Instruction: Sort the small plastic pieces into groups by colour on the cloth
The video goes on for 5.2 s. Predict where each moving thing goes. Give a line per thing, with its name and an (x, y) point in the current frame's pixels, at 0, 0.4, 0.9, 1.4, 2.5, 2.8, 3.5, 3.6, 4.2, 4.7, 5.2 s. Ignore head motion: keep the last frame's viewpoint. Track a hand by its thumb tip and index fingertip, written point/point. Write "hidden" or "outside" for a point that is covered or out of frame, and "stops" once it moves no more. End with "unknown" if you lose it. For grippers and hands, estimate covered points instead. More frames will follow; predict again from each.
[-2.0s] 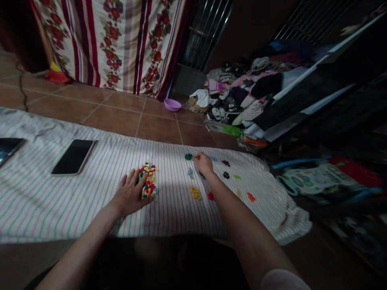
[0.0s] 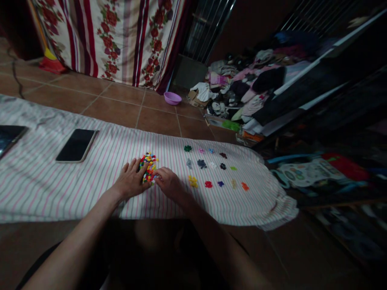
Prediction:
small light blue plastic piece: hidden (155, 172) (163, 172) (198, 156) hidden hidden hidden hidden hidden hidden hidden
small lime green plastic piece: hidden hidden hidden hidden hidden hidden hidden hidden (154, 165) (156, 166) (172, 165)
right hand: (156, 178)/(152, 177) (160, 179)/(153, 176) (169, 176)/(162, 175) (201, 159)/(196, 156) unknown

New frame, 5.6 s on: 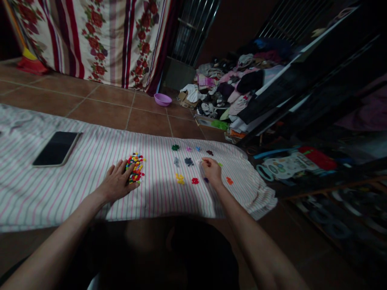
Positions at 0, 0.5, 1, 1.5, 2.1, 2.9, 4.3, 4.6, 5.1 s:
small lime green plastic piece: (202, 160) (221, 165) (221, 165) hidden hidden hidden hidden hidden hidden
small light blue plastic piece: hidden hidden hidden hidden hidden hidden (143, 151) (147, 148) (167, 146)
left hand: (138, 182)/(133, 165) (137, 183)/(133, 165) (138, 183)/(134, 165) (138, 182)/(134, 165) (146, 174)/(141, 158) (141, 182)/(145, 169) (144, 177)/(143, 165) (147, 177)/(146, 164) (153, 174)/(151, 161)
right hand: (204, 162)/(201, 160) (224, 167)/(222, 166) (223, 170)/(221, 166) (212, 159)/(209, 157) (160, 167)/(154, 167) (157, 166)/(149, 163) (145, 153)/(142, 152) (148, 151)/(145, 148) (168, 148)/(165, 146)

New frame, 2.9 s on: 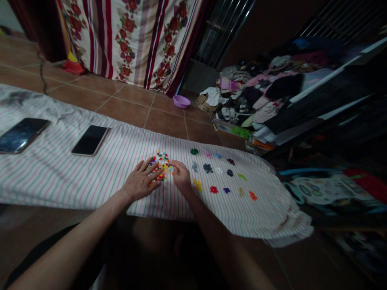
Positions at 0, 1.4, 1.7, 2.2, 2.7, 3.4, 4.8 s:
small light blue plastic piece: hidden (163, 151) (167, 149) (186, 149) (222, 157) (222, 158) hidden
left hand: (160, 182)/(164, 170) (163, 178)/(163, 166) (166, 178)/(165, 165) (172, 176)/(170, 163) (172, 176)/(170, 163) (172, 175)/(170, 163) (161, 182)/(162, 168)
right hand: (175, 169)/(168, 164) (164, 154)/(161, 153) (168, 152)/(164, 149) (187, 152)/(184, 149) (226, 160)/(223, 157) (226, 160)/(222, 158) (163, 153)/(159, 154)

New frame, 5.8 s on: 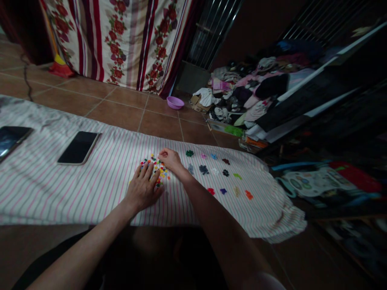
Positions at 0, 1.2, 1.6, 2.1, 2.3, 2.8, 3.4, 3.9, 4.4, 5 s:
small white plastic piece: (159, 156) (218, 169) (217, 170) hidden hidden hidden hidden hidden hidden hidden
small lime green plastic piece: hidden hidden hidden hidden hidden hidden (156, 161) (159, 159) (183, 160) (240, 177)
right hand: (160, 157)/(159, 156) (222, 171)/(218, 169) (221, 173)/(216, 169) (219, 164)/(216, 161) (200, 159)/(196, 157) (163, 161)/(158, 161) (159, 163)/(156, 163) (162, 162)/(158, 161) (186, 162)/(183, 161) (242, 179)/(239, 178)

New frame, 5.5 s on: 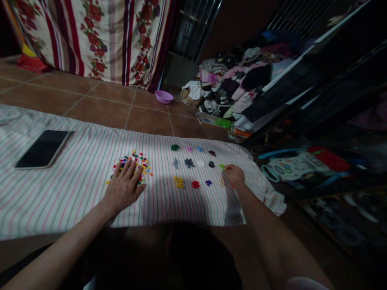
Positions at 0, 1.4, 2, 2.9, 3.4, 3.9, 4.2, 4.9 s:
small dark green plastic piece: hidden hidden (140, 156) (170, 146) (179, 147) (178, 147) hidden hidden
left hand: (143, 183)/(142, 169) (132, 183)/(133, 171) (134, 182)/(134, 170) (139, 182)/(139, 168) (140, 182)/(140, 168) (139, 182)/(139, 168) (133, 187)/(127, 165) (133, 184)/(122, 162)
right hand: (227, 173)/(224, 170) (150, 157)/(146, 157) (142, 156)/(140, 157) (172, 148)/(169, 147) (183, 148)/(181, 147) (182, 147)/(179, 146) (163, 160)/(158, 158) (145, 160)/(138, 161)

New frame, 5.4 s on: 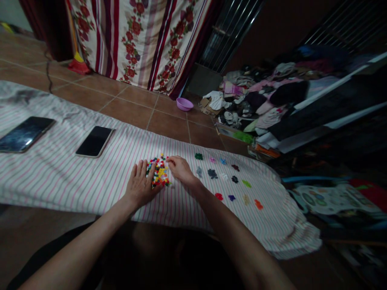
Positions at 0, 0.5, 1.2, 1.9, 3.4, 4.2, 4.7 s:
small dark green plastic piece: hidden (164, 158) (173, 161) (202, 157) hidden hidden hidden
tiny plastic piece: hidden hidden hidden hidden hidden (161, 153) (185, 156)
right hand: (170, 162)/(164, 162) (166, 161)/(163, 159) (175, 164)/(171, 163) (205, 159)/(203, 157) (174, 155)/(170, 155) (165, 156)/(160, 154) (187, 159)/(183, 157)

